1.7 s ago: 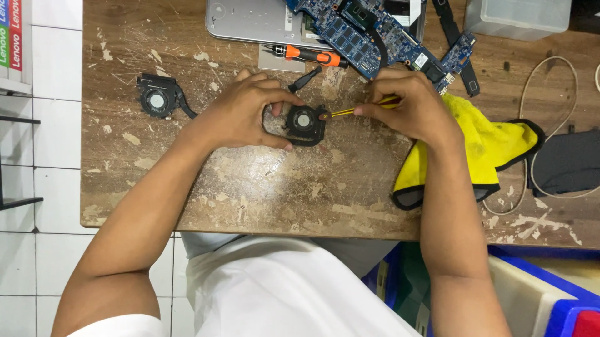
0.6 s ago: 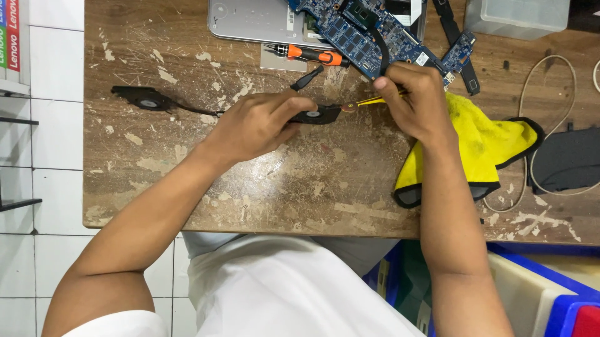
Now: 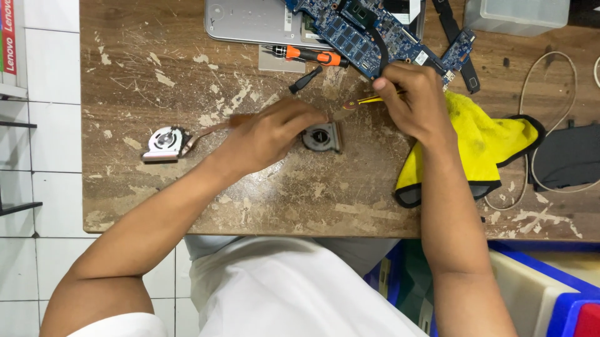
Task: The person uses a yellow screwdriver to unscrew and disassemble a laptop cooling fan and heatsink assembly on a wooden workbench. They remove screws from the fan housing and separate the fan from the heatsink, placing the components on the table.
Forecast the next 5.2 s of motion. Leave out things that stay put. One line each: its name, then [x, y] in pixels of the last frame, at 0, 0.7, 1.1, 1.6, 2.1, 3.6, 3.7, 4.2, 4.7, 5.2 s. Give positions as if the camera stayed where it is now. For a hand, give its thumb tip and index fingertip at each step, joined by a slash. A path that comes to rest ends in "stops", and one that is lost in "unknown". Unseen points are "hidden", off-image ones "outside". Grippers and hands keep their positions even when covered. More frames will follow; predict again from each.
yellow and red toothbrush-like tool: [382, 97] [370, 105] [366, 113] [364, 118] [356, 135] [357, 112] [360, 112] [358, 118] [354, 134] [334, 125]
left hand: [305, 131]/[320, 120] [295, 121]/[316, 118] [309, 159]/[317, 114] [309, 155]/[311, 125] [307, 154]/[309, 125] [308, 158]/[313, 124] [309, 158]/[313, 124] [307, 154]/[310, 125] [308, 155]/[310, 125] [291, 143]/[310, 124]
right hand: [374, 79]/[394, 103] [356, 96]/[383, 106] [350, 116]/[380, 109] [349, 122]/[377, 115] [343, 145]/[369, 133] [341, 115]/[375, 109] [347, 114]/[382, 110] [347, 122]/[375, 115] [346, 141]/[369, 131] [321, 129]/[350, 123]

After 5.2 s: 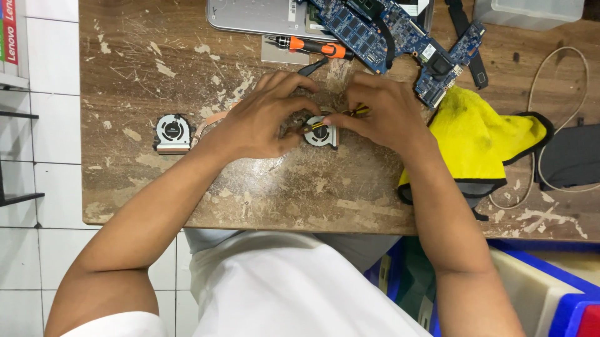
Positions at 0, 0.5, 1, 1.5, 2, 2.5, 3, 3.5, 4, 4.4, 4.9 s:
yellow and red toothbrush-like tool: [339, 117] [352, 119] [360, 122] [346, 122] [354, 112] [343, 110] [351, 107] [359, 125] [359, 121] [359, 130] [362, 110]
left hand: [295, 135]/[315, 116] [291, 136]/[315, 116] [287, 135]/[313, 114] [286, 133]/[313, 115] [292, 136]/[315, 116] [294, 136]/[316, 114] [296, 136]/[316, 114] [309, 150]/[317, 115] [309, 152]/[317, 116] [308, 146]/[314, 115] [313, 153]/[319, 116]
right hand: [325, 122]/[355, 115] [337, 125]/[365, 118] [349, 127]/[377, 118] [328, 126]/[356, 119] [342, 117]/[375, 109] [327, 114]/[362, 107] [339, 110]/[372, 105] [345, 131]/[383, 118] [346, 128]/[382, 118] [346, 136]/[370, 125] [349, 117]/[384, 108]

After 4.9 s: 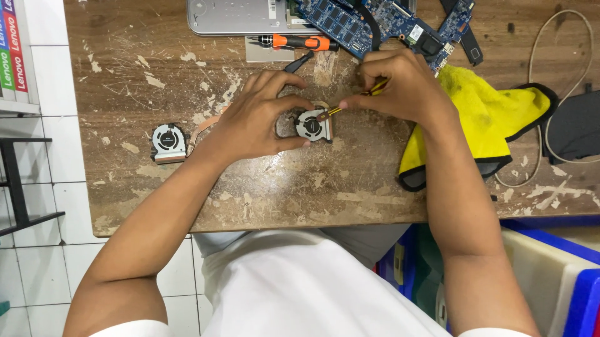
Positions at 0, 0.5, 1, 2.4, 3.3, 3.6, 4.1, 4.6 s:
dual-fan laptop heatsink assembly with copper heat pipe: [232, 113] [232, 114] [234, 113] [229, 126] [240, 151] [258, 158] [255, 160] [256, 153]
yellow and red toothbrush-like tool: [354, 100] [358, 105] [357, 124] [356, 90] [355, 91] [353, 88] [352, 91] [354, 82]
left hand: [308, 149]/[311, 111] [309, 148]/[312, 112] [307, 146]/[312, 111] [312, 140]/[308, 95] [312, 107]/[320, 94] [305, 83]/[302, 70] [303, 93]/[305, 68] [304, 89]/[313, 68]
right hand: [342, 109]/[376, 96] [346, 111]/[383, 99] [344, 133]/[376, 116] [343, 97]/[357, 92] [346, 101]/[354, 92] [347, 93]/[349, 86] [347, 96]/[350, 92] [346, 85]/[357, 85]

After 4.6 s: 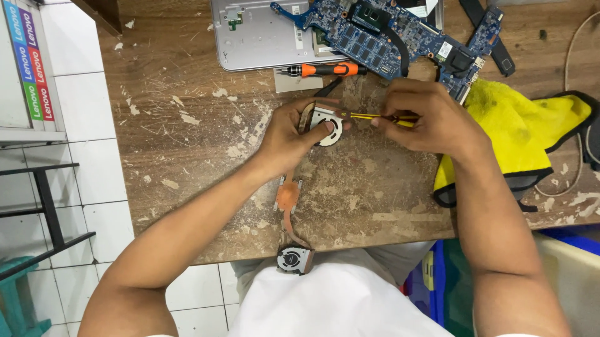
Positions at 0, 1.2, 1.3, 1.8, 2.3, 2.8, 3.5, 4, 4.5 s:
yellow and red toothbrush-like tool: [382, 118] [386, 115] [387, 117] [363, 115] [358, 113] [374, 113] [381, 111] [377, 117] [356, 118]
left hand: [332, 129]/[339, 107] [330, 130]/[340, 109] [335, 128]/[342, 110] [331, 128]/[338, 104] [336, 128]/[340, 102] [332, 131]/[340, 101] [327, 134]/[341, 101] [326, 134]/[336, 99] [312, 112]/[337, 86]
right hand: [374, 121]/[385, 121] [382, 119]/[389, 117] [381, 121]/[393, 123] [358, 118]/[366, 120] [350, 118]/[358, 116] [367, 115]/[377, 114] [375, 114]/[383, 113] [373, 122]/[381, 121] [346, 121]/[354, 119]

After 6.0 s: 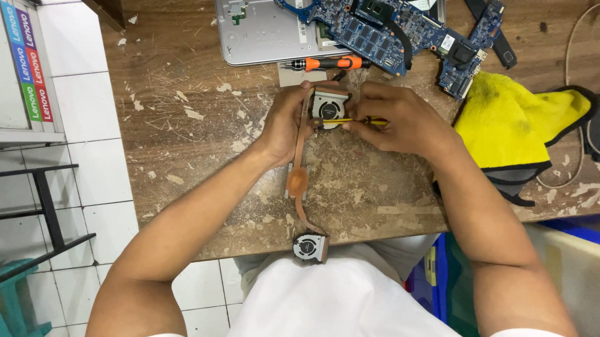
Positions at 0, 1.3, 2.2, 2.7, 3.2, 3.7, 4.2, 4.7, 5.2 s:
dual-fan laptop heatsink assembly with copper heat pipe: [297, 181] [320, 170] [325, 154] [347, 146] [380, 108] stops
yellow and red toothbrush-like tool: [354, 121] [384, 107] [363, 153] [365, 156] [372, 152] stops
left hand: [314, 72]/[332, 87] [303, 87]/[308, 56] [284, 78]/[276, 42] [275, 85]/[271, 57] [277, 105]/[282, 64] [292, 125]/[277, 65] [282, 122]/[278, 67] [284, 122]/[282, 69] [294, 113]/[292, 83]
right hand: [346, 125]/[355, 122] [381, 108]/[379, 97] [329, 160]/[336, 161] [353, 154]/[353, 148] [375, 121]/[376, 94] [375, 117]/[376, 93] [373, 117]/[374, 94] stops

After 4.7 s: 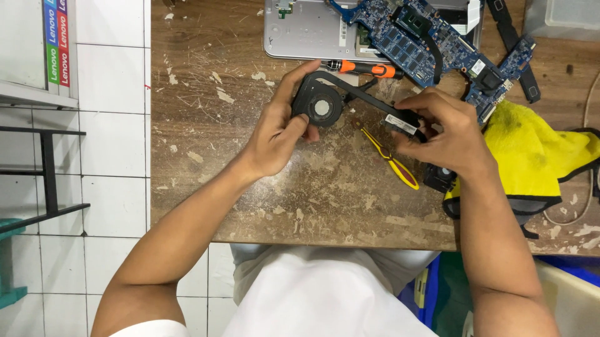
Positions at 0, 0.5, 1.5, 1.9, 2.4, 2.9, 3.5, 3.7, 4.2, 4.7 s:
dual-fan laptop heatsink assembly with copper heat pipe: [402, 121] [398, 121] [396, 119] [396, 119] [395, 118] [380, 125] [357, 140] [349, 140] [352, 139] [366, 145]
yellow and red toothbrush-like tool: [390, 158] [390, 158] [390, 158] [390, 158] [390, 158] [390, 158] [390, 158] [390, 158] [372, 182] [379, 177]
left hand: [306, 120]/[314, 69] [316, 114]/[320, 84] [305, 116]/[320, 91] [301, 123]/[317, 92] [305, 118]/[320, 90] [271, 81]/[304, 88] [269, 74]/[274, 79] [256, 67]/[267, 82] [277, 77]/[286, 77] [300, 101]/[305, 96]
right hand: [392, 130]/[399, 107] [388, 131]/[395, 108] [385, 129]/[388, 107] [385, 129]/[388, 107] [383, 128]/[387, 107] [390, 127]/[376, 124] [375, 133]/[362, 127] [371, 145]/[365, 123] [377, 187]/[365, 153] [386, 182]/[376, 171]

